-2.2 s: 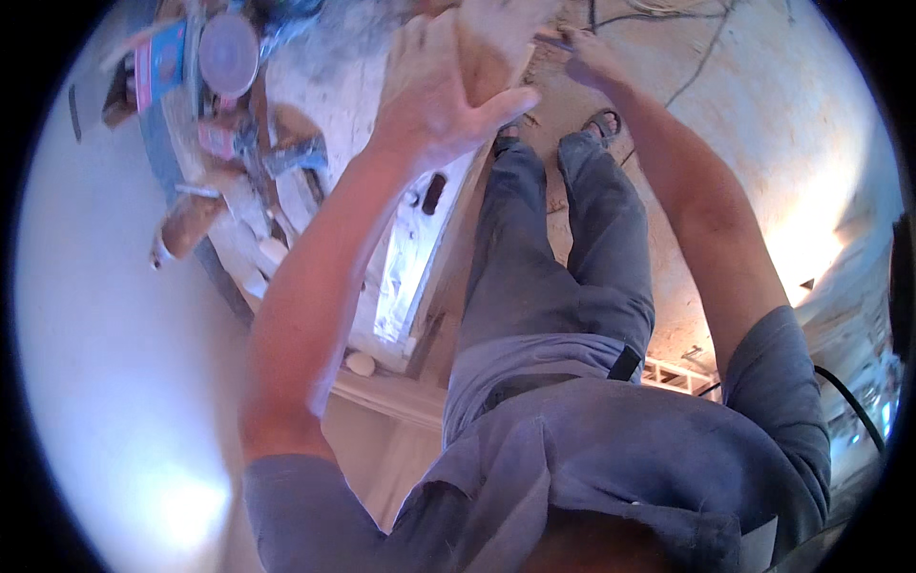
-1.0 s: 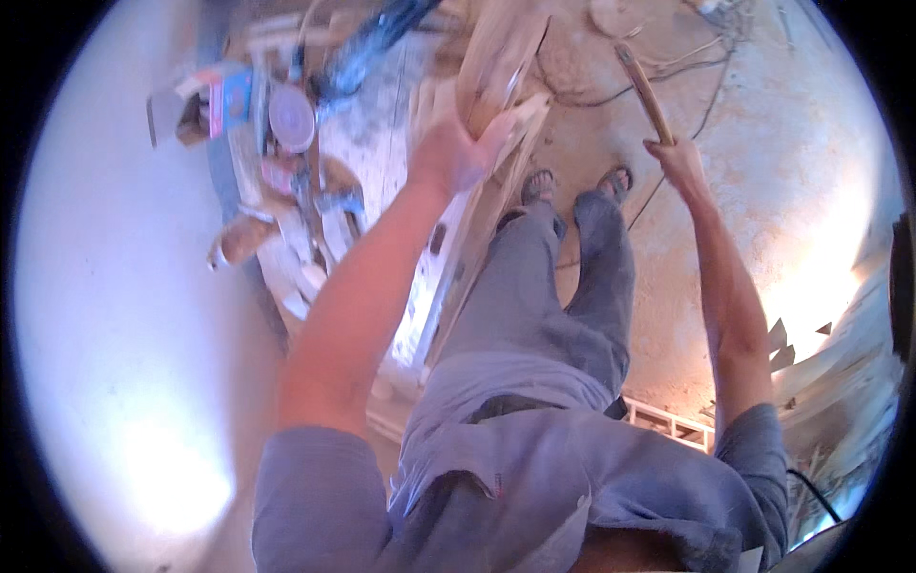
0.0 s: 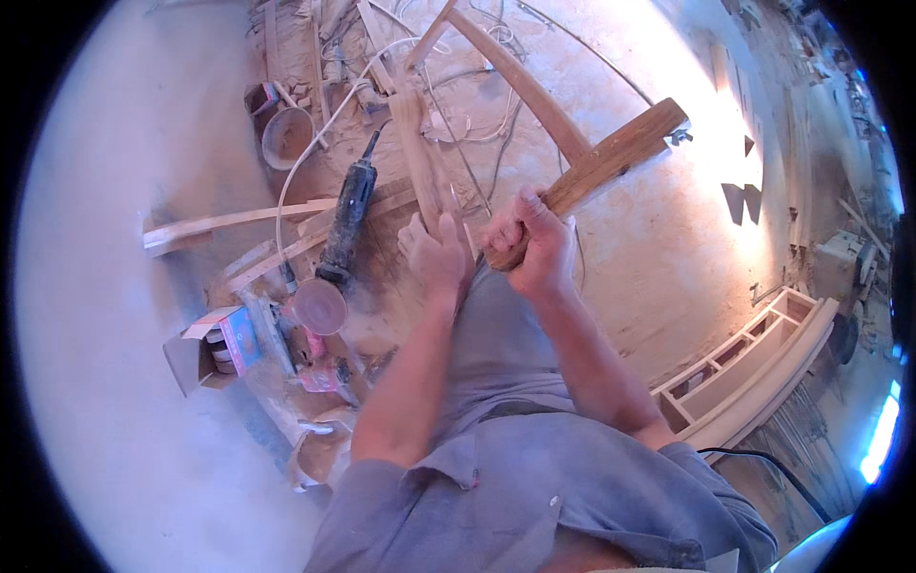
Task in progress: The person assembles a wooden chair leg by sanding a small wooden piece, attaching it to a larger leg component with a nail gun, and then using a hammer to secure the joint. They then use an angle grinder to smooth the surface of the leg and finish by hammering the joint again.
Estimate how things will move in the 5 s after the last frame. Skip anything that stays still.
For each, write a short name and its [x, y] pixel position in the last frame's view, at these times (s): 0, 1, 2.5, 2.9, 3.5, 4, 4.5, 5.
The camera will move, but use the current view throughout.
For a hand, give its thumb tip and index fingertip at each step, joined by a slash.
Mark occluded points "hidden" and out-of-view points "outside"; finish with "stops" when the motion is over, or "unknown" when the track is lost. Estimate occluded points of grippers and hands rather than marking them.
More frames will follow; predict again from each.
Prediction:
long curved wooden chair leg: [434, 201] [432, 122] [432, 122] [432, 122] [432, 122] [432, 122] [448, 198] [429, 215]
wooden frame saw: [530, 89] [534, 123] [505, 77] [505, 73] [523, 121] [534, 143] [549, 115] [470, 171]
left hand: [454, 218]/[422, 217] [516, 270]/[528, 242] [484, 189]/[486, 191] [476, 193]/[484, 191] [491, 239]/[501, 227] [498, 263]/[505, 239] [462, 219]/[416, 192] [450, 229]/[388, 222]
right hand: [531, 187]/[528, 215] [519, 243]/[511, 257] [477, 162]/[470, 176] [468, 172]/[464, 187] [493, 211]/[479, 228] [495, 233]/[483, 242] [508, 153]/[515, 172] [484, 209]/[482, 208]

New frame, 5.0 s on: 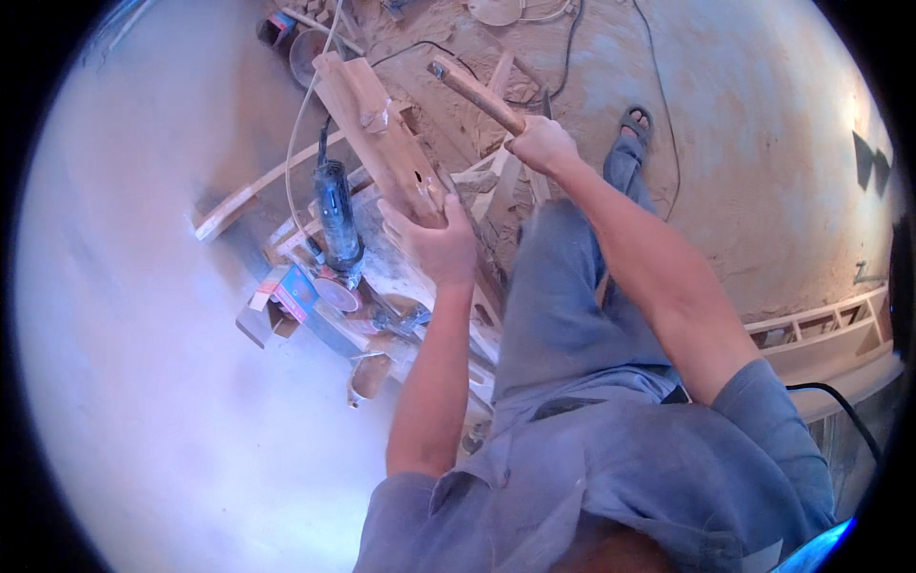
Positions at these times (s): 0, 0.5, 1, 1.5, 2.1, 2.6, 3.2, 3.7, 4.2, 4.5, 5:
long curved wooden chair leg: [418, 193] [431, 200] [468, 250] [488, 263] [494, 270] [512, 276] [525, 284] [492, 310] stops
wooden frame saw: [487, 100] [498, 159] [513, 168] [513, 168] [513, 168] hidden hidden hidden hidden hidden hidden
dark angle grinder with orange sanding disc: [338, 218] [338, 218] [338, 218] [338, 218] [338, 218] [338, 218] [347, 224] [343, 230] [423, 237] [424, 293] [481, 309]
left hand: [451, 198]/[377, 204] [456, 197]/[395, 196] [485, 277]/[449, 265] [513, 330]/[494, 326] [516, 331]/[487, 319] [526, 344]/[498, 339] [529, 360]/[503, 361] [481, 322]/[468, 336] [465, 215]/[462, 183] [441, 297]/[454, 243] [495, 315]/[492, 270]
right hand: [516, 141]/[520, 132] [544, 187]/[541, 176] [780, 261]/[780, 245] [786, 315]/[786, 295] [846, 224]/[841, 199] [621, 130]/[596, 113] [354, 161]/[317, 178] [349, 180]/[342, 170] [549, 244]/[502, 196] [534, 298]/[521, 256] [566, 336]/[539, 296]

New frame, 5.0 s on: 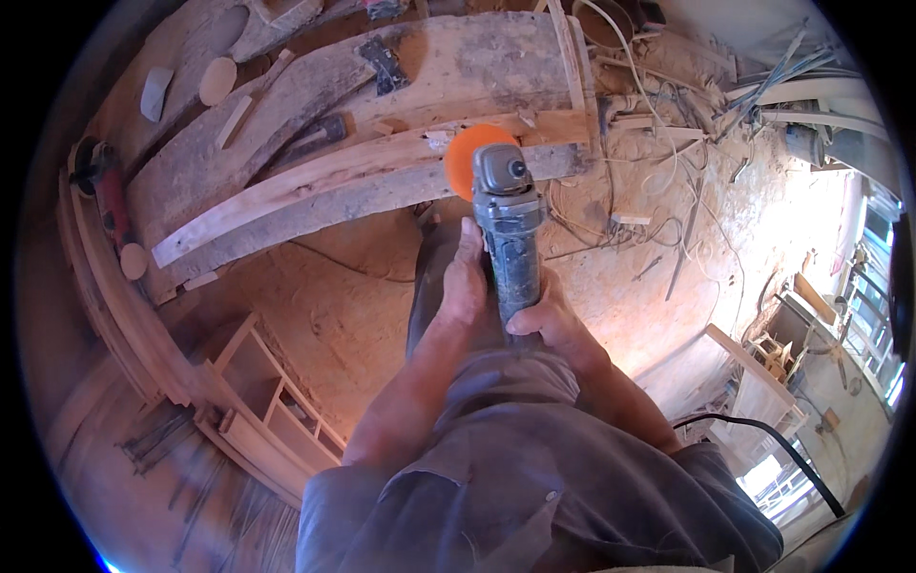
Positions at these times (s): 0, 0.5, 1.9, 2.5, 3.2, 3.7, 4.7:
dark angle grinder with orange sanding disc: [508, 229] [458, 207] [452, 207] [450, 207] [475, 197] [460, 205] [464, 206]
left hand: [459, 217]/[516, 224] [496, 233]/[494, 228] [502, 235]/[495, 230] [498, 236]/[493, 231] [518, 230]/[510, 226] [510, 235]/[500, 227] [512, 235]/[505, 231]
right hand: [514, 319]/[497, 269] [474, 298]/[469, 265] [475, 300]/[469, 269] [475, 300]/[470, 265] [495, 297]/[487, 261] [484, 302]/[478, 254] [494, 304]/[485, 259]

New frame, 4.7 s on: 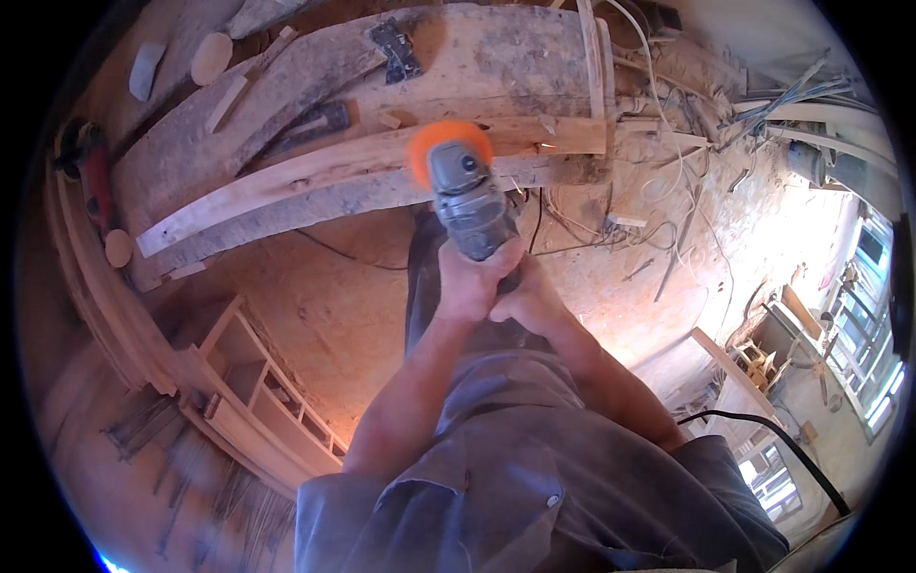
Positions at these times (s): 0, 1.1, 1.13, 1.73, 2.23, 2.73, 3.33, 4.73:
dark angle grinder with orange sanding disc: [474, 212] [505, 216] [501, 217] [499, 211] [471, 208] [400, 202] [259, 302] [319, 309]
hatchet-style hammer with wooden handle: [395, 50] [395, 50] [395, 50] [395, 50] [395, 50] [395, 50] [427, 41] [484, 111]
left hand: [522, 247]/[514, 240] [537, 248]/[525, 242] [538, 248]/[526, 242] [529, 244]/[514, 240] [516, 243]/[505, 236] [462, 232]/[456, 222] [283, 286]/[281, 276] [342, 293]/[336, 288]
right hand: [495, 313]/[488, 264] [505, 310]/[500, 270] [505, 310]/[499, 269] [498, 306]/[493, 267] [486, 305]/[482, 270] [487, 284]/[457, 244] [372, 46]/[383, 48] [507, 187]/[522, 161]

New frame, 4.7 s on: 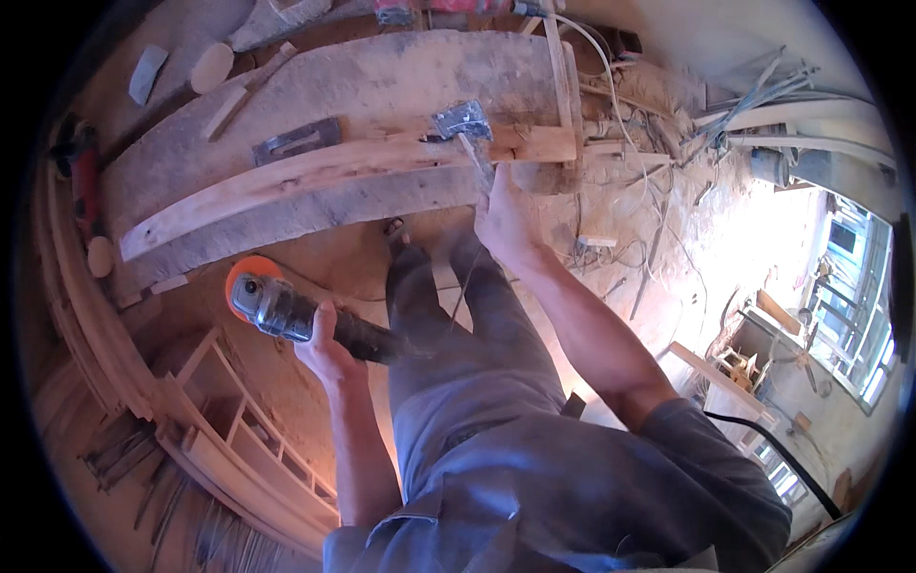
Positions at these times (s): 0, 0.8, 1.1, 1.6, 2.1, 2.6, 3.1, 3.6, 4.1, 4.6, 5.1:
dark angle grinder with orange sanding disc: [303, 318] [298, 316] [302, 311] [305, 311] [315, 313] [324, 315] [335, 304] [386, 255] [441, 195] [463, 199] [443, 204]
hatchet-style hammer with wooden handle: [462, 123] [525, 119] [466, 122] [470, 118] [487, 114] [452, 111] [438, 76] [446, 70] stops
left hand: [327, 302]/[320, 298] [317, 302]/[312, 299] [322, 304]/[320, 301] [326, 301]/[326, 300] [336, 304]/[329, 303] [351, 309]/[346, 309] [370, 305]/[364, 303] [429, 265]/[420, 258] [483, 220]/[476, 209] [504, 222]/[495, 212] [495, 223]/[489, 217]
right hand: [484, 196]/[497, 171] [492, 190]/[515, 171] [488, 200]/[502, 181] [488, 198]/[502, 177] [477, 188]/[498, 163] [476, 188]/[489, 167] [485, 150]/[494, 142] [464, 199]/[464, 160] [460, 258]/[469, 193] [487, 261]/[491, 201] [479, 261]/[476, 208]

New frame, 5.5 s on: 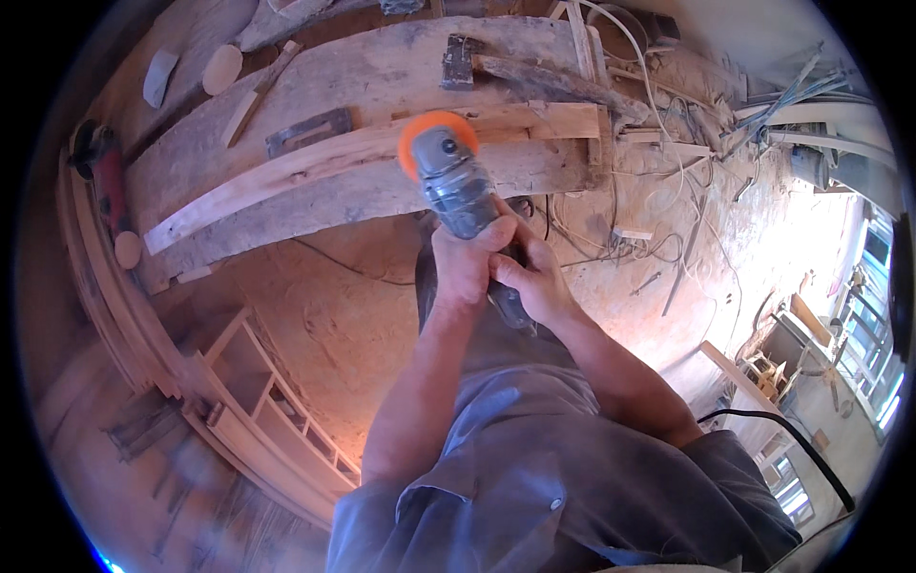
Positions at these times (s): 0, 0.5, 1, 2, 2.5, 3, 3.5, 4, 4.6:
dark angle grinder with orange sanding disc: [461, 198] [479, 193] [608, 214] [600, 249] [563, 228] [558, 230] [570, 230] [535, 238] [518, 227]
left hand: [519, 224]/[514, 216] [522, 220]/[516, 213] [484, 179]/[458, 143] [520, 262]/[507, 225] [600, 254]/[589, 244] [599, 253]/[590, 242] [603, 255]/[593, 249] [582, 259]/[572, 250] [555, 253]/[549, 243]
right hand: [495, 260]/[500, 204] [502, 252]/[506, 203] [580, 278]/[615, 214] [577, 310]/[607, 253] [561, 302]/[576, 234] [566, 302]/[575, 239] [568, 303]/[577, 246] [542, 310]/[559, 239] [523, 301]/[546, 228]

